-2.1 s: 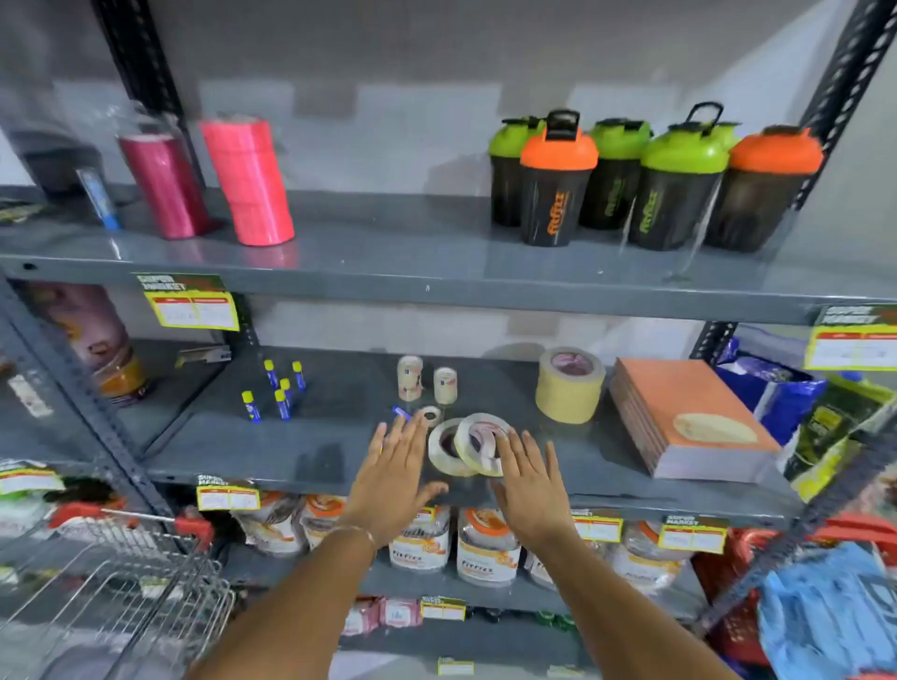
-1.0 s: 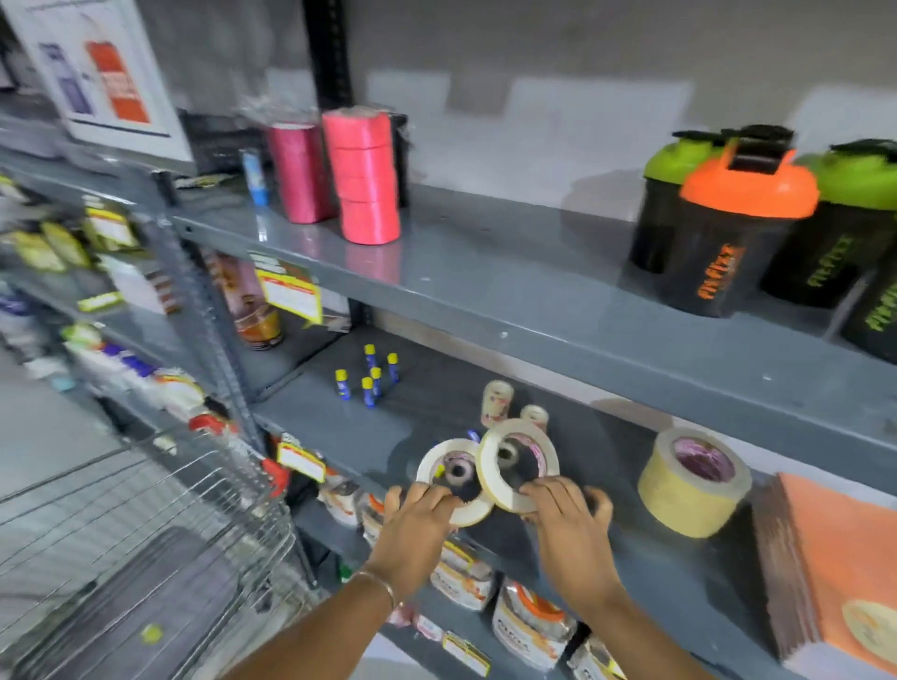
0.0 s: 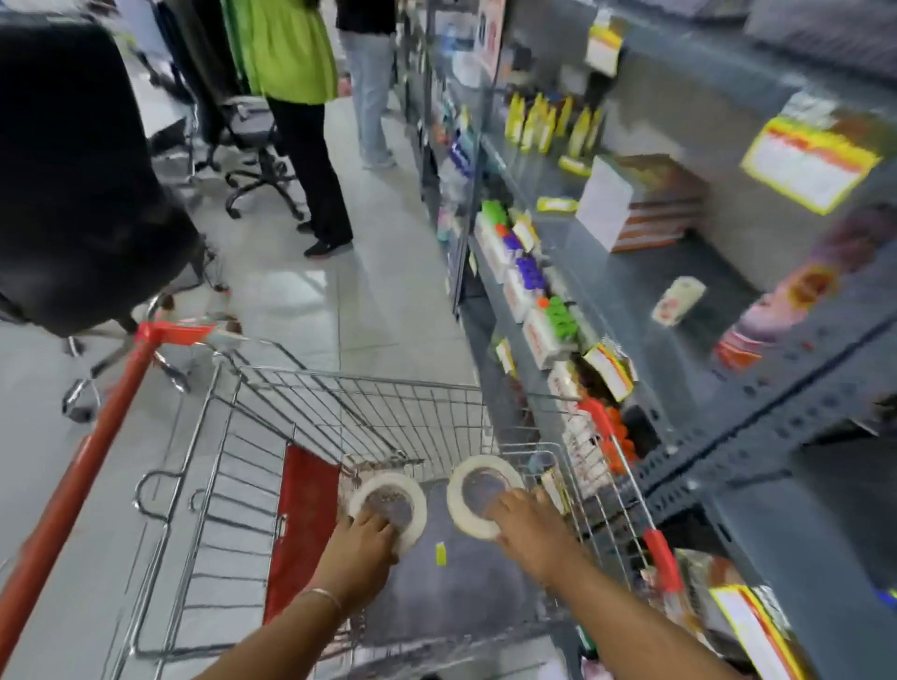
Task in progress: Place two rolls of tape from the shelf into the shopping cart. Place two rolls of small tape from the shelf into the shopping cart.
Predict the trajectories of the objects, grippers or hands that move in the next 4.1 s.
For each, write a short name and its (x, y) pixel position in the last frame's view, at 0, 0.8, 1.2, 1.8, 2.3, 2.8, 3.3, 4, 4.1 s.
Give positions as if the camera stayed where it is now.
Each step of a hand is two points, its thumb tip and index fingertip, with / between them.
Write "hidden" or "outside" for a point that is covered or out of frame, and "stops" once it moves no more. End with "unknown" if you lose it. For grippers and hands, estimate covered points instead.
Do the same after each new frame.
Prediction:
large white tape roll: (388, 508) (417, 574) (426, 569) hidden hidden hidden hidden (422, 579) (422, 579)
large white tape roll: (485, 495) (489, 569) (484, 559) hidden hidden hidden hidden (487, 567) (487, 567)
small white tape roll: outside outside outside outside outside outside outside (410, 501) (413, 512)
small white tape roll: outside outside outside outside outside outside outside (465, 493) (465, 504)
left hand: (381, 595)/(381, 564) (418, 598)/(424, 559) (433, 574)/(434, 565) outside outside outside outside (416, 511)/(407, 485) (419, 519)/(410, 492)
right hand: (512, 552)/(496, 530) (492, 574)/(487, 564) (483, 554)/(481, 550) outside outside outside outside (474, 503)/(481, 503) (467, 512)/(474, 512)

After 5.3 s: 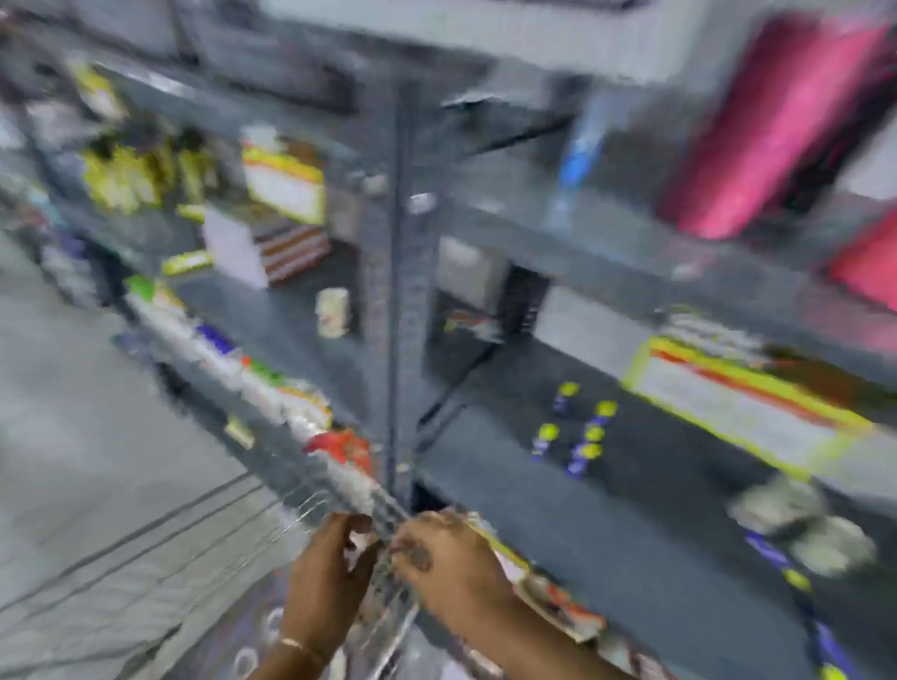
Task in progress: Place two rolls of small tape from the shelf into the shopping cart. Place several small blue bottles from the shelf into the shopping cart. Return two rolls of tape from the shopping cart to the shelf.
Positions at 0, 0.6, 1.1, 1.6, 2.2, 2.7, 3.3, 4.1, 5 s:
large white tape roll: outside outside outside outside outside outside outside outside (216, 642)
large white tape roll: (309, 672) (309, 672) (309, 672) (309, 672) (309, 672) (309, 672) (309, 672) outside (297, 576)
small blue bottle with yellow cap: (775, 558) (775, 558) (794, 567) (643, 544) outside outside outside outside hidden
small blue bottle with yellow cap: (831, 653) outside outside (721, 573) (166, 639) outside outside outside hidden
left hand: (380, 549)/(372, 536) (814, 592)/(802, 616) (822, 597)/(823, 603) (668, 578)/(665, 591) outside outside outside outside outside/(193, 611)
right hand: (402, 555)/(397, 537) (865, 670)/outside (857, 666)/outside (674, 560)/(696, 571) (173, 650)/(200, 632) outside outside outside/(259, 673) (303, 643)/(282, 513)

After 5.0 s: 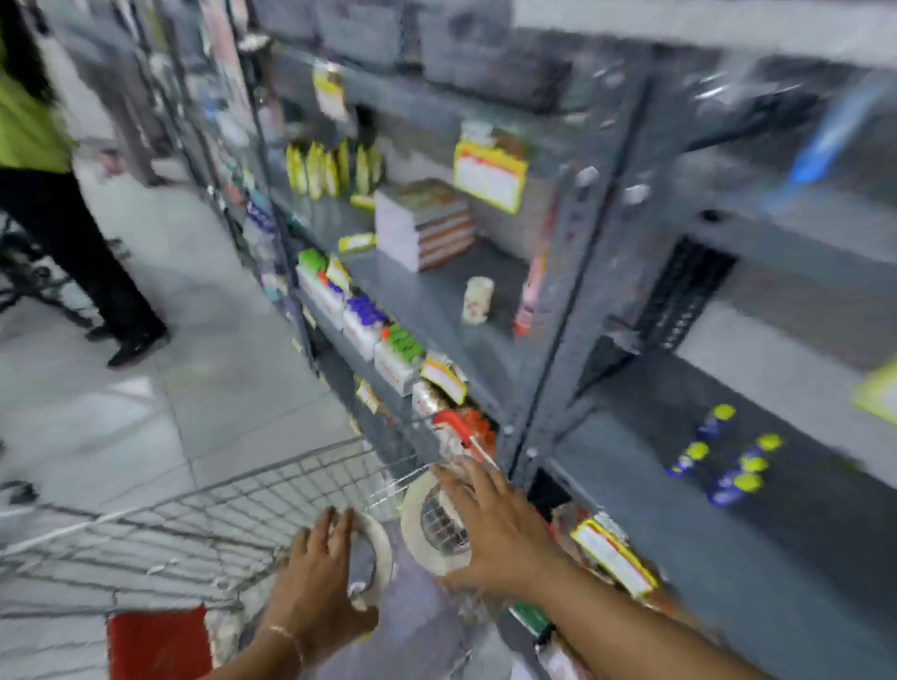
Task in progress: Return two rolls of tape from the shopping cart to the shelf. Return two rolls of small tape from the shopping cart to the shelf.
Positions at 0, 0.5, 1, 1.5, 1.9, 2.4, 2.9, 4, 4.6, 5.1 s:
large white tape roll: (363, 558) (799, 585) outside outside outside outside outside hidden hidden hidden
large white tape roll: (437, 522) outside outside outside outside outside stops
small white tape roll: (355, 596) (355, 596) (355, 596) (355, 596) (355, 596) (355, 596) (355, 596) (355, 596) (353, 594) (374, 526)
small white tape roll: (383, 570) (383, 570) (383, 570) (383, 570) (383, 570) (383, 570) (383, 570) (383, 570) (377, 572) (407, 519)
left hand: (371, 621)/(348, 528) outside/(815, 526) outside outside outside outside outside (337, 607)/(318, 581) (357, 600)/(347, 577) (385, 548)/(378, 517)
right hand: (442, 578)/(437, 462) outside outside outside outside unknown

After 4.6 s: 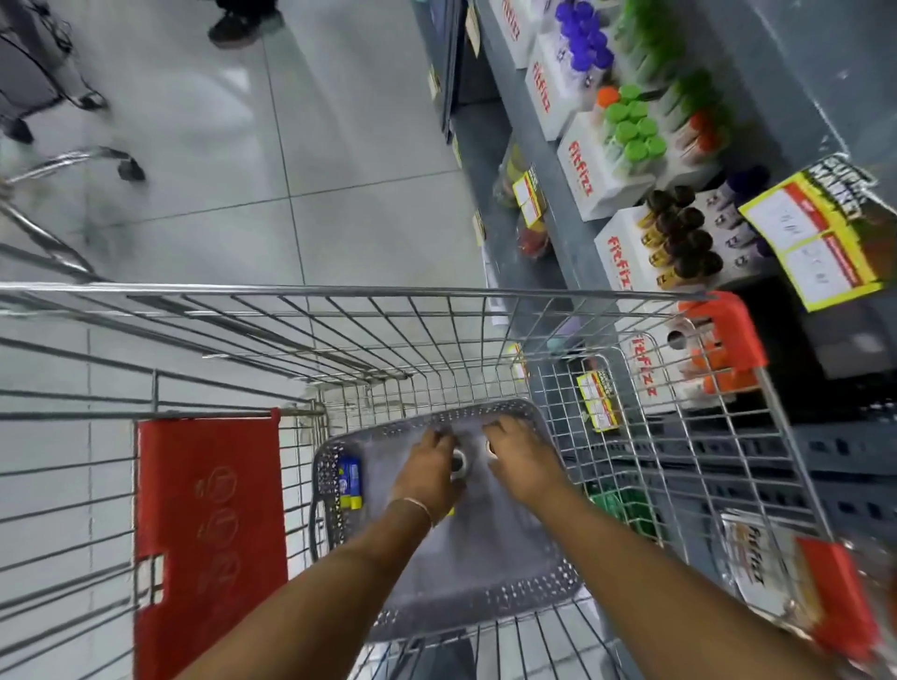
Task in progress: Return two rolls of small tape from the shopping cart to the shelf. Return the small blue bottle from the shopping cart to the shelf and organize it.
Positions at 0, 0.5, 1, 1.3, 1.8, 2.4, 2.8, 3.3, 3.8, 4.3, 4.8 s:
small white tape roll: (457, 461) (572, 484) hidden hidden hidden hidden hidden hidden hidden hidden hidden
small white tape roll: (492, 449) (643, 509) hidden hidden hidden hidden hidden hidden hidden hidden hidden
small blue bottle with yellow cap: (343, 481) (343, 481) hidden hidden hidden hidden hidden hidden (333, 473) (361, 467) (480, 463)
small blue bottle with yellow cap: (355, 481) (355, 481) (355, 481) (355, 481) (355, 481) (355, 481) (355, 481) (355, 481) (355, 481) (373, 473) (500, 457)
left hand: (461, 474)/(453, 436) (584, 533)/(578, 463) unknown
right hand: (494, 456)/(489, 432) (635, 538)/(631, 469) unknown

